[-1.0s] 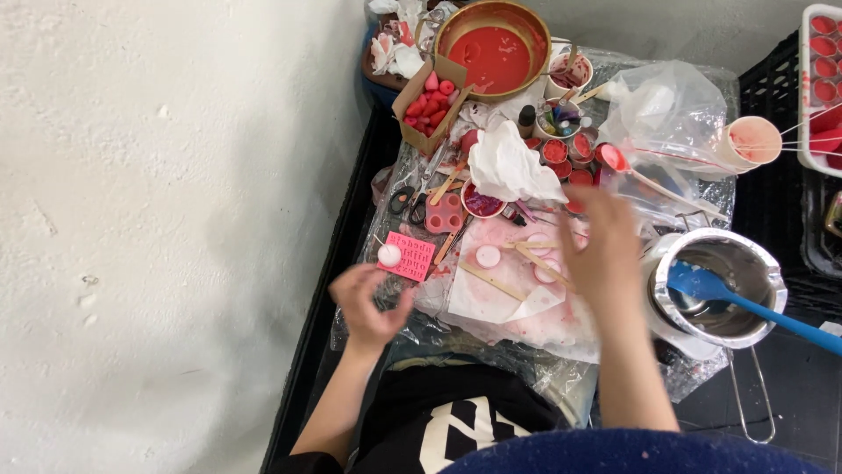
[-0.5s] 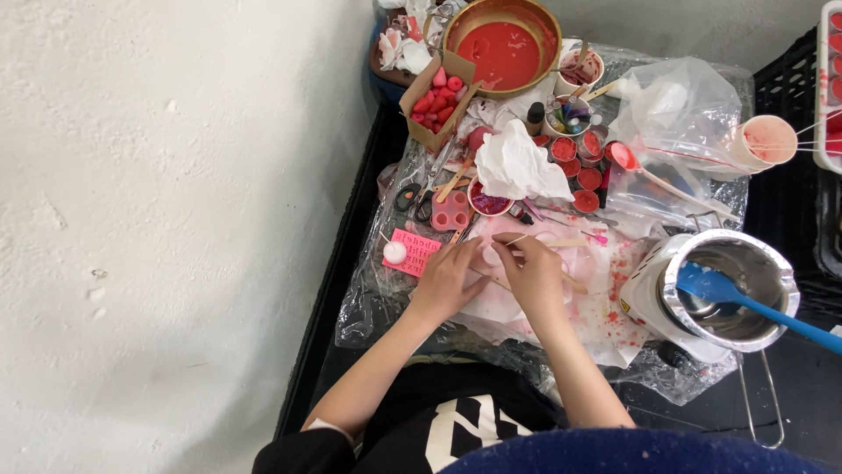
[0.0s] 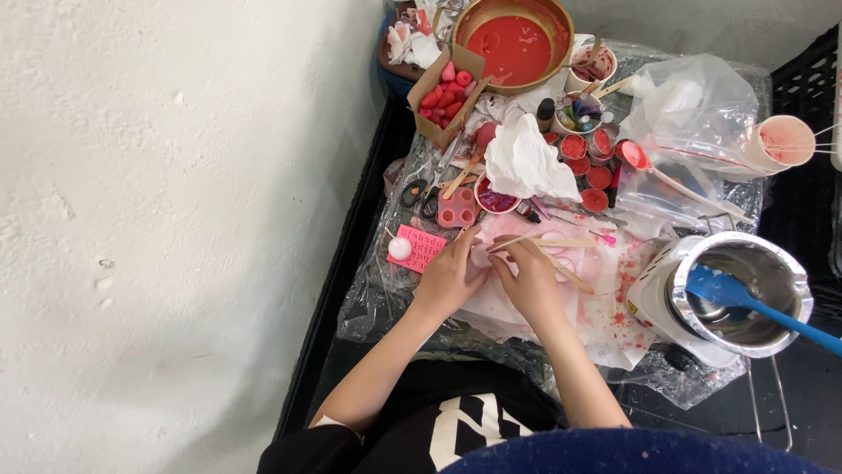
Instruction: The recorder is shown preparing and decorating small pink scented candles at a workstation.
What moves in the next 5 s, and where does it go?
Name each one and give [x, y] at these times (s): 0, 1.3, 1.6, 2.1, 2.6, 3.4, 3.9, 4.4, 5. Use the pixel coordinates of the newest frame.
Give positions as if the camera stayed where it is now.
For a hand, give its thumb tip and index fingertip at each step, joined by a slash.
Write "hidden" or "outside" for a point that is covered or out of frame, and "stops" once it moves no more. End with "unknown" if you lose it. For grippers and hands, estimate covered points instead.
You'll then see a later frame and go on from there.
small round pale pink candle: [482, 255] [428, 259] [426, 251] [424, 252] [423, 251] [431, 256] stops
left hand: [488, 273]/[476, 226] [418, 283]/[404, 265] [398, 269]/[372, 238] [406, 267]/[388, 248] [407, 267]/[387, 248] [463, 296]/[456, 285] [526, 277]/[540, 241] [526, 278]/[537, 252] [514, 277]/[524, 248]
right hand: [491, 258]/[494, 245] [436, 275]/[432, 243] [436, 265]/[429, 235] [433, 268]/[428, 232] [433, 268]/[429, 230] [509, 289]/[509, 274] [553, 299]/[573, 286] [534, 290]/[567, 265] [523, 284]/[564, 263]

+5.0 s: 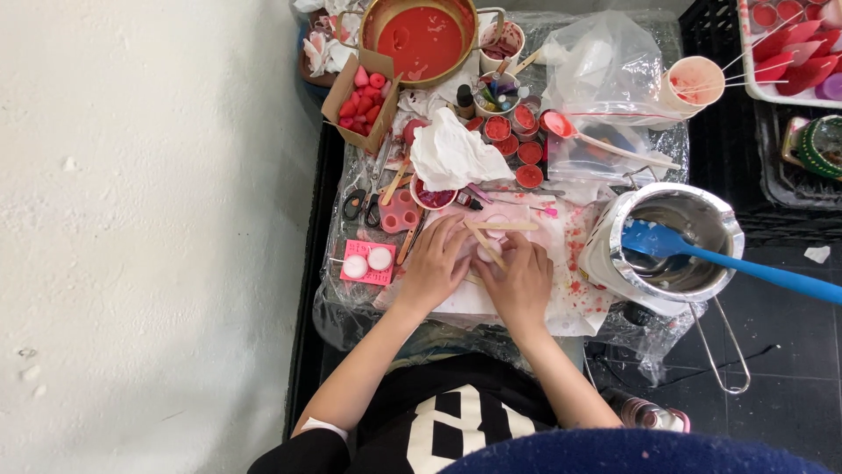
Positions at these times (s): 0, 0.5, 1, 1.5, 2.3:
blue silicone spatula: [725, 261] [725, 261] [725, 261] [725, 261] [706, 312]
left hand: [467, 259]/[467, 229] [466, 265]/[466, 239] [491, 272]/[491, 266] [675, 334]/[685, 334] [591, 312]/[585, 292]
right hand: [477, 264]/[509, 234] [495, 270]/[518, 244] [549, 280]/[548, 265] [790, 287]/[795, 266] [729, 320]/[714, 329]

